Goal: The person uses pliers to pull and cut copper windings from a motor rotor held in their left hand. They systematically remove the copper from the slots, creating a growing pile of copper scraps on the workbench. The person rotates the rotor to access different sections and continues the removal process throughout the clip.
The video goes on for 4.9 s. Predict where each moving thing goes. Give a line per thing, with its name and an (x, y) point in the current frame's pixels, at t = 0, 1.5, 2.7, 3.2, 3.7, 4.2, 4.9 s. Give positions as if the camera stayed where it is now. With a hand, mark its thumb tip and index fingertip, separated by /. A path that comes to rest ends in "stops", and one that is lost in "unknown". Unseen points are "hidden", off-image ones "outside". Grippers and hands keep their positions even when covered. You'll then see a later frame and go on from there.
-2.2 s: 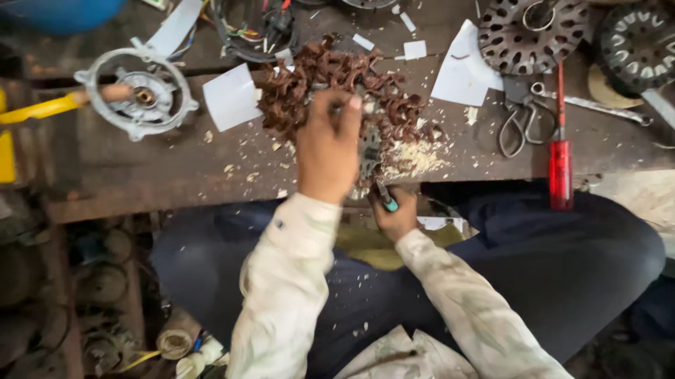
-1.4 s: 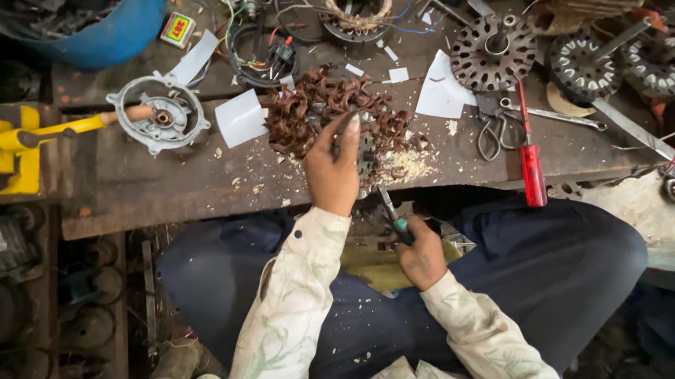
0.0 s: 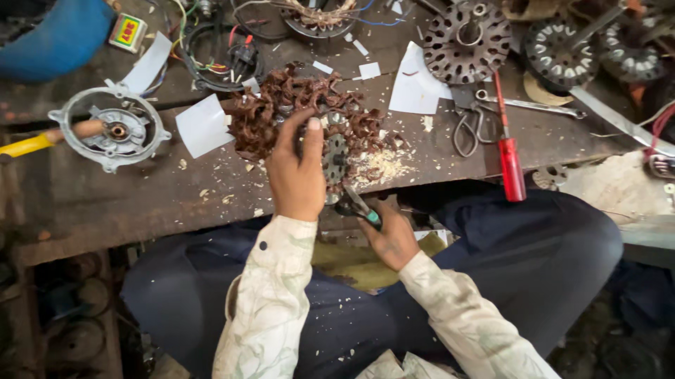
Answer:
green-handled pliers: (363, 210) (365, 211) (365, 222) (364, 218) (363, 219) (352, 201) (364, 216)
slotted motor rotor with copper windings: (333, 158) (339, 169) (328, 174) (324, 167) (328, 171) (317, 155) (326, 162)
left hand: (316, 125)/(312, 114) (325, 135)/(323, 122) (308, 129)/(314, 122) (303, 122)/(311, 114) (307, 121)/(316, 112) (295, 113)/(305, 105) (308, 116)/(315, 107)
right hand: (363, 222)/(369, 204) (353, 212)/(359, 199) (378, 249)/(367, 221) (374, 244)/(367, 214) (367, 233)/(368, 217) (339, 212)/(350, 211) (358, 234)/(376, 209)

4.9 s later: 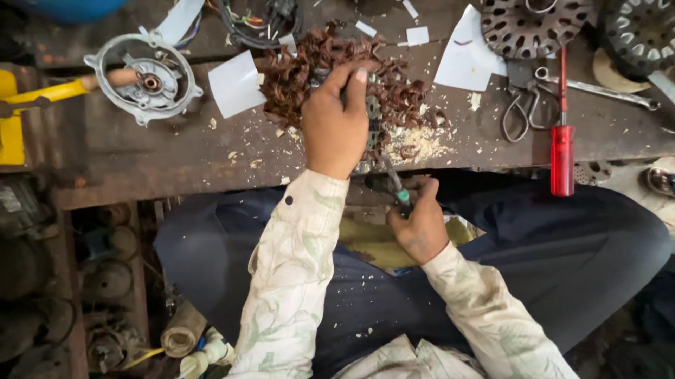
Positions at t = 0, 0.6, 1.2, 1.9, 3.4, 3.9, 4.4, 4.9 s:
right hand: (389, 206)/(411, 183) (405, 222)/(399, 194) (389, 197)/(400, 181) (394, 202)/(397, 172) (379, 202)/(389, 190) (393, 212)/(399, 199) (400, 208)/(397, 187) (396, 192)/(395, 173)

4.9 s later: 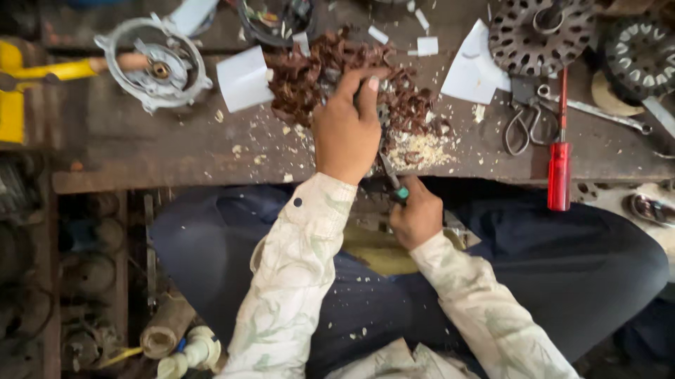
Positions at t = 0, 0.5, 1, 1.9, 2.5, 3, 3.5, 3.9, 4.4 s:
green-handled pliers: (395, 185) (391, 187) (382, 190) (397, 206) (399, 194) (405, 187) (401, 183) stops
left hand: (372, 82)/(379, 78) (369, 85)/(377, 77) (373, 88)/(379, 80) (349, 93)/(356, 86) (375, 83)/(377, 77) (385, 58)/(398, 59) (393, 56)/(405, 55) stops
right hand: (398, 202)/(399, 182) (373, 202)/(391, 186) (365, 202)/(367, 203) (387, 227)/(393, 191) (394, 217)/(406, 176) (400, 206)/(415, 173) (399, 205)/(412, 188) (393, 200)/(402, 190) (394, 196)/(405, 191)

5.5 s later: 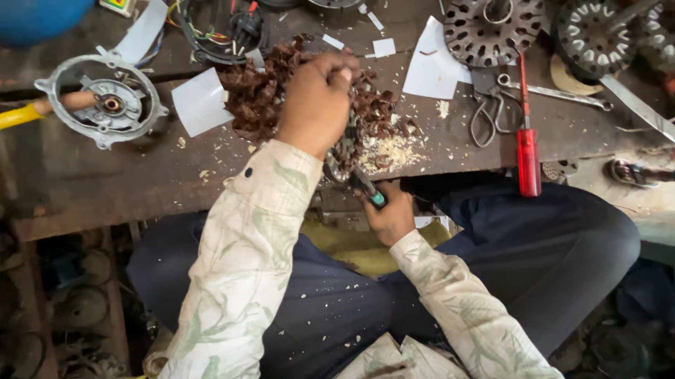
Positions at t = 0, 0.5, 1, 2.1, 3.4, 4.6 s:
green-handled pliers: (370, 192) (369, 193) (376, 210) (369, 180) (360, 196) (362, 187)
slotted motor rotor with copper windings: (344, 139) (336, 144) (334, 145) (332, 132) (332, 163) (323, 147)
left hand: (347, 71)/(357, 65) (327, 86)/(338, 77) (329, 88)/(341, 82) (320, 87)/(332, 83) (328, 101)/(337, 96) (311, 88)/(325, 86)
right hand: (358, 194)/(370, 193) (364, 202)/(370, 188) (384, 227)/(390, 209) (375, 205)/(373, 187) (350, 201)/(358, 187) (353, 200)/(365, 195)

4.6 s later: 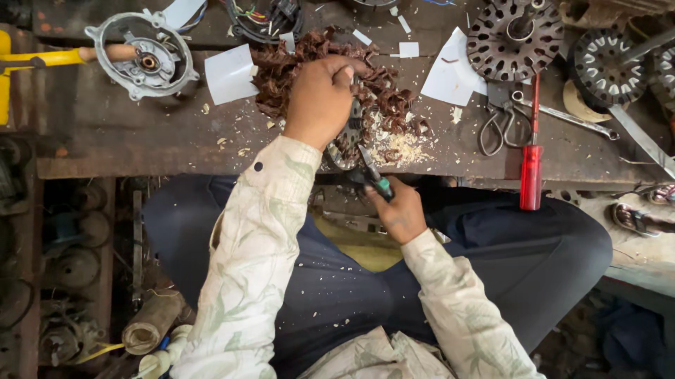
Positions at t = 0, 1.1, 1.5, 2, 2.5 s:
green-handled pliers: (377, 177) (467, 184) (492, 86) (490, 119) (497, 125)
slotted motor rotor with copper windings: (349, 128) (354, 110) (358, 98) (373, 123) (382, 137)
left hand: (349, 67)/(362, 68) (377, 98)/(337, 62) (365, 106)/(351, 67) (385, 160)/(418, 140) (392, 179)/(381, 156)
right hand: (367, 187)/(378, 186) (438, 195)/(429, 191) (482, 107)/(497, 90) (474, 137)/(491, 112) (487, 160)/(483, 135)

